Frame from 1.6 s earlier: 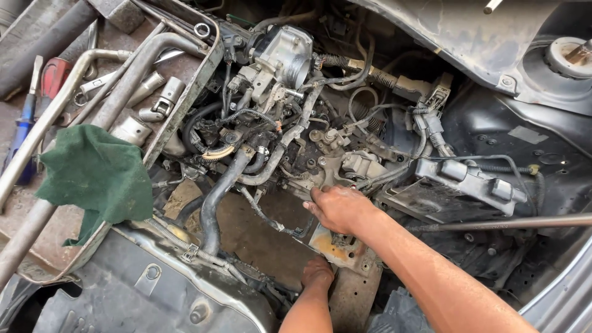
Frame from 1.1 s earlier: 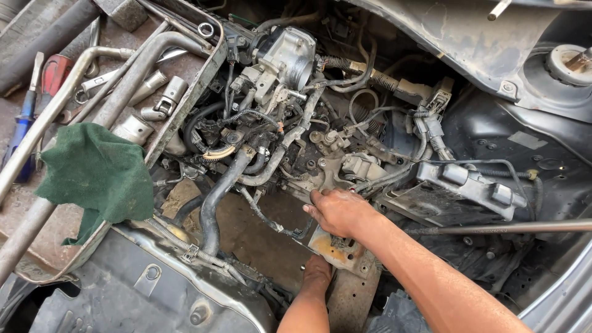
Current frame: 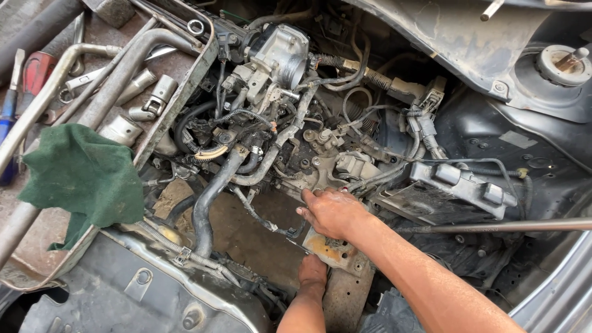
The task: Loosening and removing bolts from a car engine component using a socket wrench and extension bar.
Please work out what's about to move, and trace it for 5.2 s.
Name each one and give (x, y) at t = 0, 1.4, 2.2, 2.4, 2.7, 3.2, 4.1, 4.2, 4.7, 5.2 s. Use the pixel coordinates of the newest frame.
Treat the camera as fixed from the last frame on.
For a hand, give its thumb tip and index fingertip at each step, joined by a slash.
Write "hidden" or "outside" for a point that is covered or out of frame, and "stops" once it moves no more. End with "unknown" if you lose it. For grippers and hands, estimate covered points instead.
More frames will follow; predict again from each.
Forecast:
left hand: (317, 263)/(319, 266) (319, 266)/(320, 267) (329, 258)/(327, 254) (332, 259)/(327, 254) (329, 263)/(329, 264) (322, 273)/(316, 265) (332, 263)/(330, 264) (332, 263)/(330, 263) (329, 264)/(328, 266) (325, 266)/(327, 264)
right hand: (301, 212)/(312, 203) (309, 207)/(317, 204) (315, 201)/(327, 202) (313, 203)/(325, 203) (310, 209)/(321, 207) (306, 213)/(318, 212) (312, 233)/(313, 222) stops

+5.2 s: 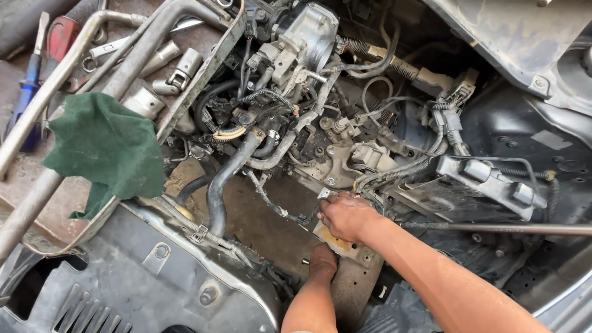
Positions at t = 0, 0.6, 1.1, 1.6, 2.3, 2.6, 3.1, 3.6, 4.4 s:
metal socket wrench: (306, 262) (303, 263) (301, 263) (310, 237) hidden hidden hidden hidden hidden

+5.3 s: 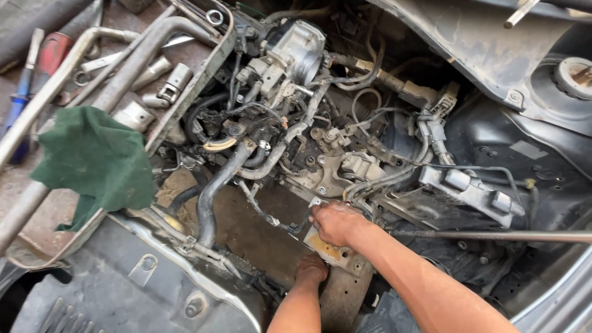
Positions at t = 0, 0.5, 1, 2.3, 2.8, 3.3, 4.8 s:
left hand: (321, 268)/(317, 263) (317, 262)/(316, 261) (314, 255)/(320, 254) (324, 269)/(318, 259) (321, 260)/(319, 257) (320, 257)/(322, 251) (322, 265)/(319, 261)

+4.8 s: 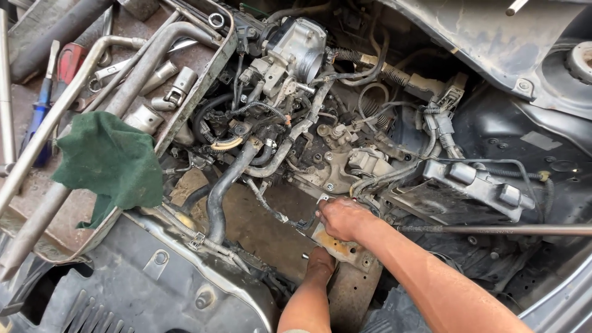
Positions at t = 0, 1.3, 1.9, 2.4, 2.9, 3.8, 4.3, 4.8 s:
left hand: (333, 263)/(330, 260) (336, 258)/(338, 246) (336, 256)/(338, 246) (339, 254)/(335, 240) (339, 258)/(335, 255) (333, 258)/(330, 255) (338, 243)/(337, 223) (343, 241)/(343, 223)

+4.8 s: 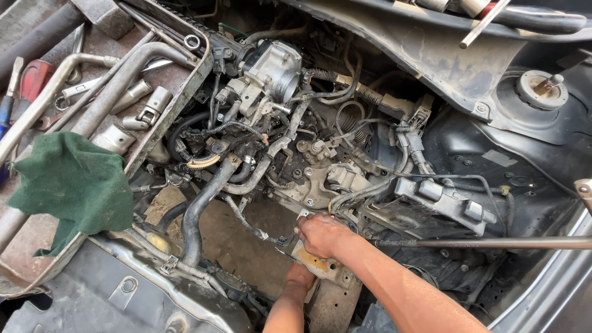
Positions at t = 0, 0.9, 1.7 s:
left hand: (325, 257)/(325, 238) (322, 278)/(323, 263) (324, 271)/(320, 256)

